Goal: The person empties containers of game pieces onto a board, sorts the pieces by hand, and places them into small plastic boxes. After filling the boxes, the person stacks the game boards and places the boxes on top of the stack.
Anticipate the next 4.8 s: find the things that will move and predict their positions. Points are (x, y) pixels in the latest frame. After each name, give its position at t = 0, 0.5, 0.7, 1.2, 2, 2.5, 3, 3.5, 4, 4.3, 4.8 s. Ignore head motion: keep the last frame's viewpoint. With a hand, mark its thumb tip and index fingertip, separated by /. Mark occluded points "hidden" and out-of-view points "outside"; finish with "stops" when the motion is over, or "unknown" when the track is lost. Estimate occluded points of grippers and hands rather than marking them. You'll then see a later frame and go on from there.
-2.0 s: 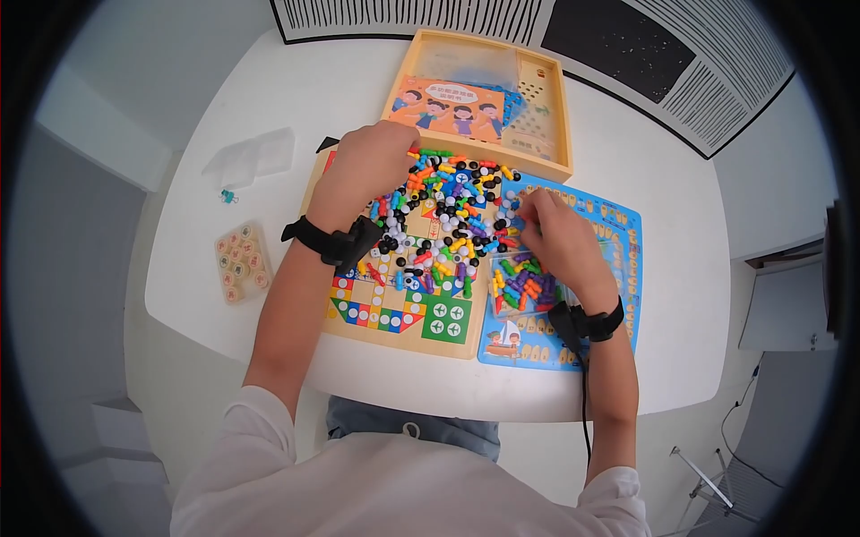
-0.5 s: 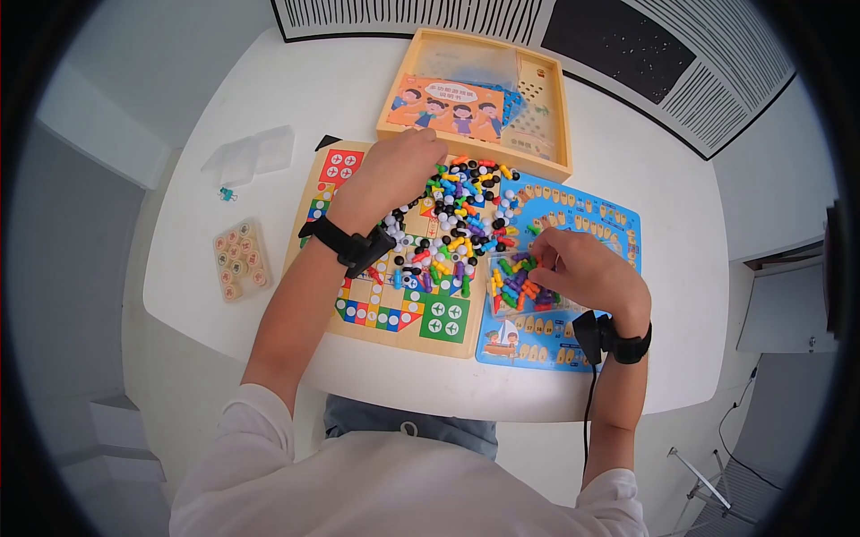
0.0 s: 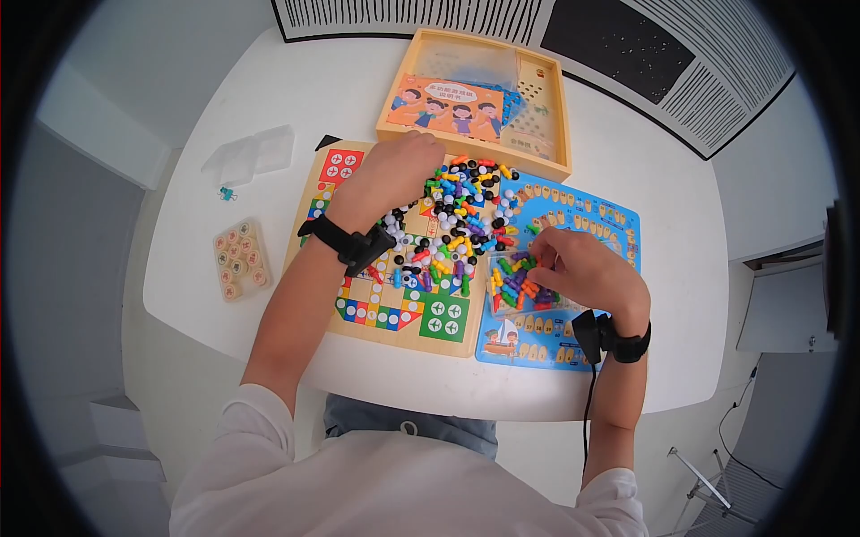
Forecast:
left hand: (422, 172)/(426, 165) (508, 259)/(516, 249) (505, 287)/(517, 279) (476, 231)/(486, 223) (466, 227)/(476, 225) (462, 229)/(474, 225) (481, 226)/(487, 219) (520, 279)/(525, 270) (433, 168)/(439, 161) (426, 177)/(433, 172) (439, 188)/(441, 178)
right hand: (538, 275)/(545, 260) (544, 254)/(549, 244) (535, 232)/(538, 224) (513, 241)/(514, 234) (497, 245)/(500, 236) (489, 243)/(491, 236) (501, 246)/(505, 236) (550, 260)/(547, 238) (538, 246)/(536, 232) (541, 252)/(539, 248) (534, 246)/(533, 248)

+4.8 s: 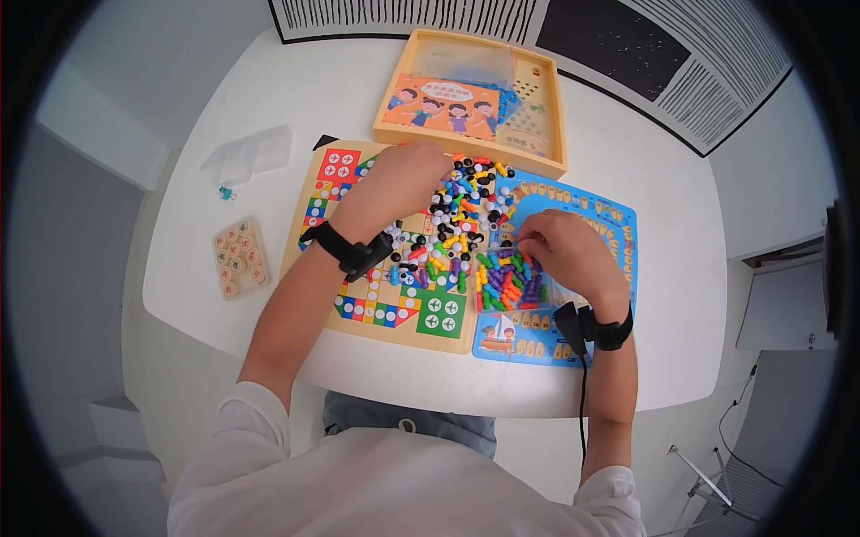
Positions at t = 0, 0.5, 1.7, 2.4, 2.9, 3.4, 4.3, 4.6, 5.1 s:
left hand: (435, 186)/(437, 176) (500, 277)/(504, 269) (457, 197)/(462, 184) (453, 197)/(459, 191) (484, 205)/(488, 196) (500, 283)/(519, 273) (475, 211)/(474, 206) (481, 217)/(477, 213) (470, 200)/(463, 191)
right hand: (530, 243)/(528, 244) (530, 242)/(529, 239) (515, 246)/(516, 237) (511, 248)/(513, 238) (523, 243)/(524, 239) (529, 240)/(529, 231) (496, 226)/(488, 214) (507, 223)/(507, 210) (533, 208)/(527, 191)

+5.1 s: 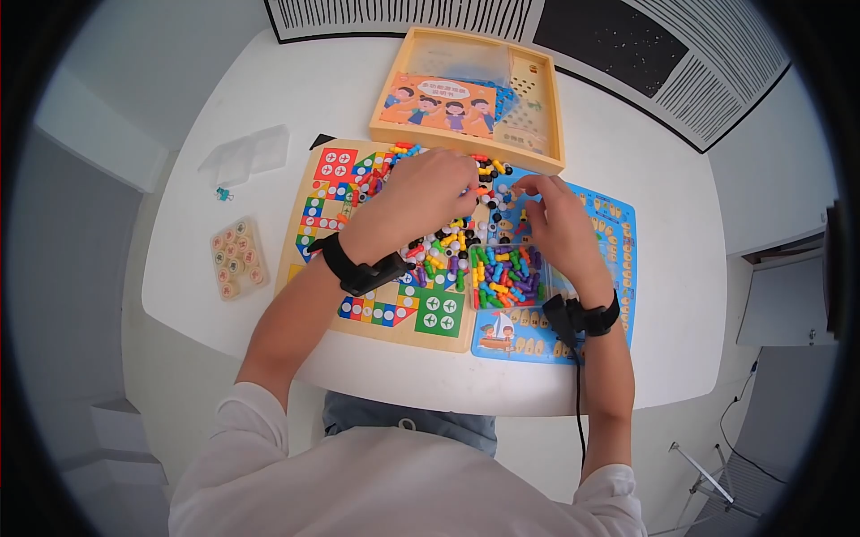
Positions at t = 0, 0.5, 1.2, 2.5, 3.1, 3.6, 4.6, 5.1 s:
clear hinged plastic box of colored pegs: (509, 277) (509, 277) (509, 277) (533, 291) (534, 290) (539, 291) (542, 297) (537, 292)
left hand: (467, 198)/(460, 189) (492, 225)/(483, 213) (430, 232)/(438, 209) (424, 247)/(428, 242) (441, 269)/(454, 259) (457, 272)/(452, 269) (504, 291)/(514, 280) (457, 270)/(468, 260)
right hand: (531, 205)/(524, 188) (509, 209)/(505, 192) (519, 251)/(520, 232) (549, 261)/(546, 257) (551, 258)/(547, 255) (558, 260)/(553, 256) (551, 262)/(544, 259) (551, 261)/(547, 256)

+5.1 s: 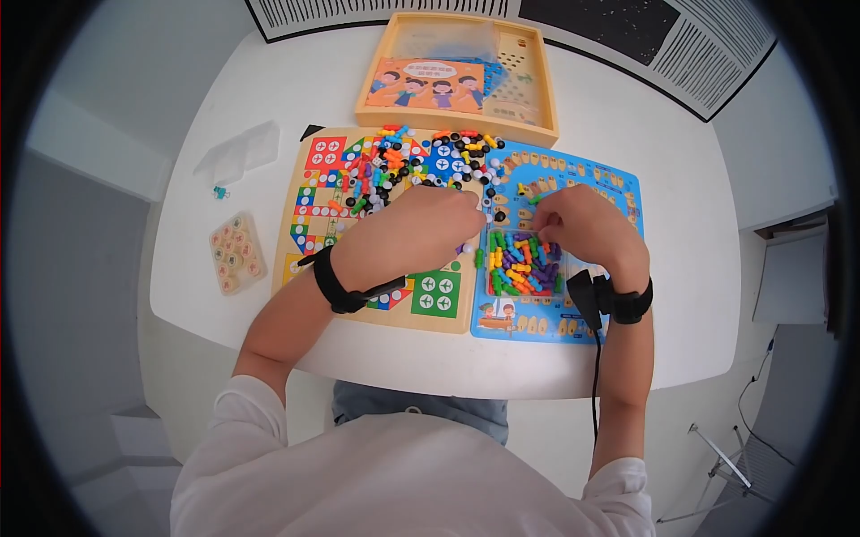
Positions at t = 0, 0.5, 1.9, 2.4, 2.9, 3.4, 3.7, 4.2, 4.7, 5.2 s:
green peg: (478, 258) (478, 258) hidden hidden hidden hidden (494, 238) hidden hidden hidden
left hand: (451, 249)/(462, 237) (450, 259)/(451, 251) (472, 253)/(465, 238) (477, 244)/(471, 235) (472, 254)/(471, 236) (466, 263)/(453, 253) (488, 253)/(484, 244) (416, 239)/(414, 218) (425, 254)/(428, 246) (526, 260)/(526, 244)

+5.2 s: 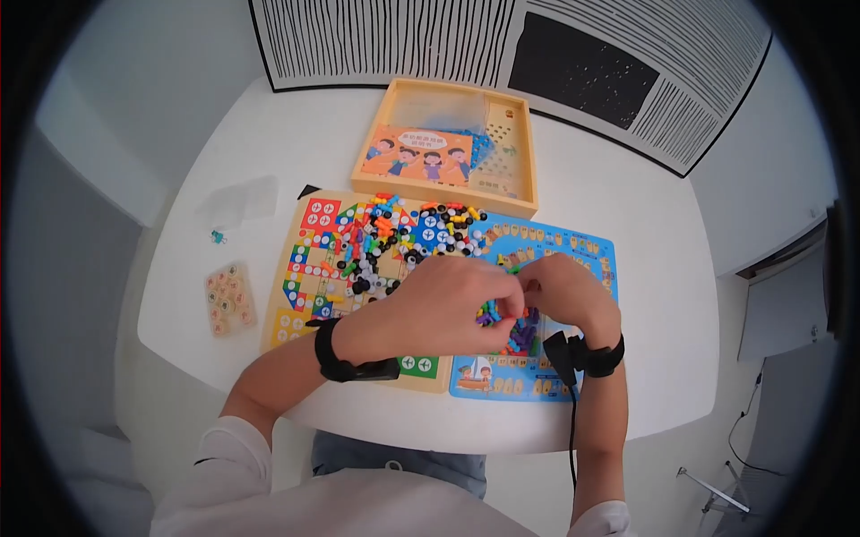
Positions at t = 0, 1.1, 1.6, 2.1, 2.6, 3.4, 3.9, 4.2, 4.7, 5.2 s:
clear hinged plastic box of colored pegs: (513, 330) (505, 326) (506, 329) (491, 324) (451, 354) stops
purple peg: hidden (378, 343) (487, 304) hidden hidden hidden hidden hidden hidden hidden
light blue peg: hidden hidden hidden (369, 315) (365, 318) (373, 332) (373, 332) hidden hidden hidden
yellow peg: hidden hidden hidden hidden hidden hidden (451, 310) (452, 310) (459, 302) (486, 277)
left hand: (501, 326)/(502, 311) (364, 348)/(369, 338) (467, 313)/(464, 299) (344, 301)/(340, 286) (366, 326)/(360, 311) (357, 314)/(355, 309) (362, 323)/(359, 311) (372, 338)/(367, 326) (426, 360)/(423, 352) (426, 352)/(421, 339)
right hand: (529, 299)/(524, 297) (530, 299)/(525, 295) (530, 299)/(524, 294) (517, 300)/(512, 295) (459, 293)/(456, 281) (461, 272)/(469, 267) (460, 310)/(465, 307) (463, 312)/(464, 306) (474, 304)/(472, 296) (504, 290)/(503, 283)

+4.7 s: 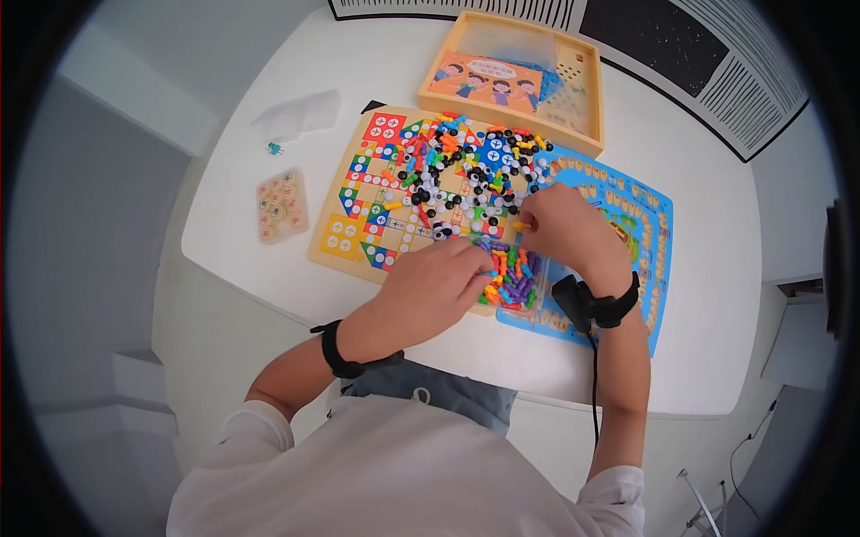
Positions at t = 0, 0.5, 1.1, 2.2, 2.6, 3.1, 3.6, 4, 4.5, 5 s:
yellow peg: (519, 226) (548, 203) hidden hidden hidden hidden hidden hidden hidden hidden
left hand: (479, 276)/(477, 268) (480, 268)/(477, 254) (423, 221)/(419, 210) (392, 173)/(383, 154) (404, 161)/(397, 144) (403, 161)/(398, 146) (394, 158)/(398, 147) (389, 151)/(396, 148) (397, 154)/(412, 134) (399, 148)/(400, 143)
right hand: (533, 229)/(532, 222) (565, 219)/(565, 213) (611, 259)/(633, 245) (611, 317)/(615, 277) (609, 295)/(613, 280) (578, 276)/(596, 248) (627, 252)/(625, 248) (502, 267)/(512, 256) (517, 234)/(531, 215) (528, 228)/(538, 210)

